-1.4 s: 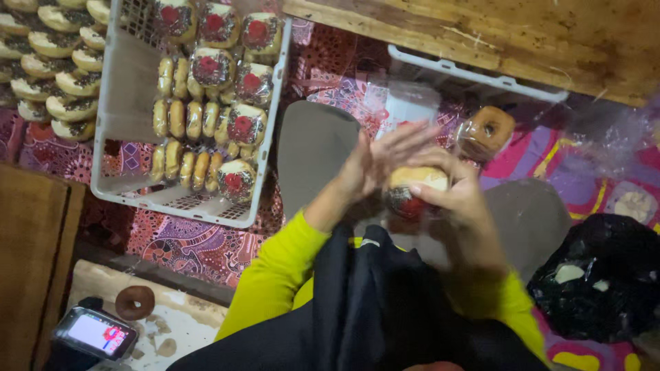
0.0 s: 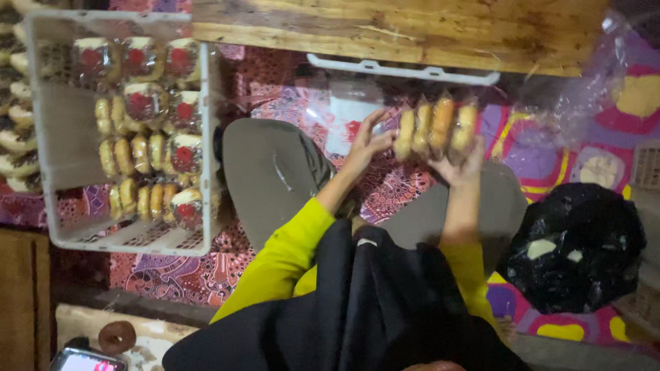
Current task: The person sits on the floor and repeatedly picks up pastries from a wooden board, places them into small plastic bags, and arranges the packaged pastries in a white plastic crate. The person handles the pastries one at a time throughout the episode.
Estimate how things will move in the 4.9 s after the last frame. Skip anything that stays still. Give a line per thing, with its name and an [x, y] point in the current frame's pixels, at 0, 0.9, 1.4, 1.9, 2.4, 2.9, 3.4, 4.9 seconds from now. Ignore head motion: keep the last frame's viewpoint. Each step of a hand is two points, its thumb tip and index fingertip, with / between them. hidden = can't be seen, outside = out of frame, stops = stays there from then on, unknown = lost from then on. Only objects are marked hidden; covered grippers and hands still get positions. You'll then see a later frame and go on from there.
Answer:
wooden board of sprinkled donuts: [15, 103] [15, 103] [15, 103] [15, 103] [15, 103] [15, 103] outside [58, 34]
bagged donut with red label: [464, 128] [143, 119] [147, 132] stops
bagged donut with red label: [441, 126] [142, 170] [134, 184] [174, 157] stops
stack of bagged donuts: [415, 131] [109, 212] [89, 237] [46, 232] [41, 134] [21, 142] stops
left hand: [391, 141]/[386, 112] [128, 223]/[144, 203] [120, 247]/[126, 227] [86, 238]/[99, 215] [86, 132]/[84, 148] outside outside/[18, 182] outside
right hand: [474, 134]/[445, 120] [140, 130]/[143, 112] [118, 192]/[115, 173] [131, 169]/[118, 136] [87, 75]/[80, 62] [83, 65]/[77, 53] outside unknown

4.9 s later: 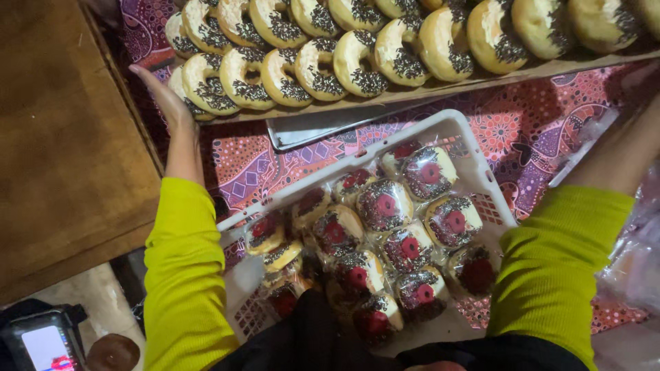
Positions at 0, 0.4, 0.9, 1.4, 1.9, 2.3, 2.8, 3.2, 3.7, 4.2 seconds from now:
wooden board of sprinkled donuts: [402, 36] [440, 29] [596, 219] outside outside outside stops
left hand: [131, 74]/[148, 60] [124, 62]/[175, 42] [272, 130]/[320, 136] [549, 213]/[527, 203] [584, 245]/[555, 224] outside outside outside outside outside

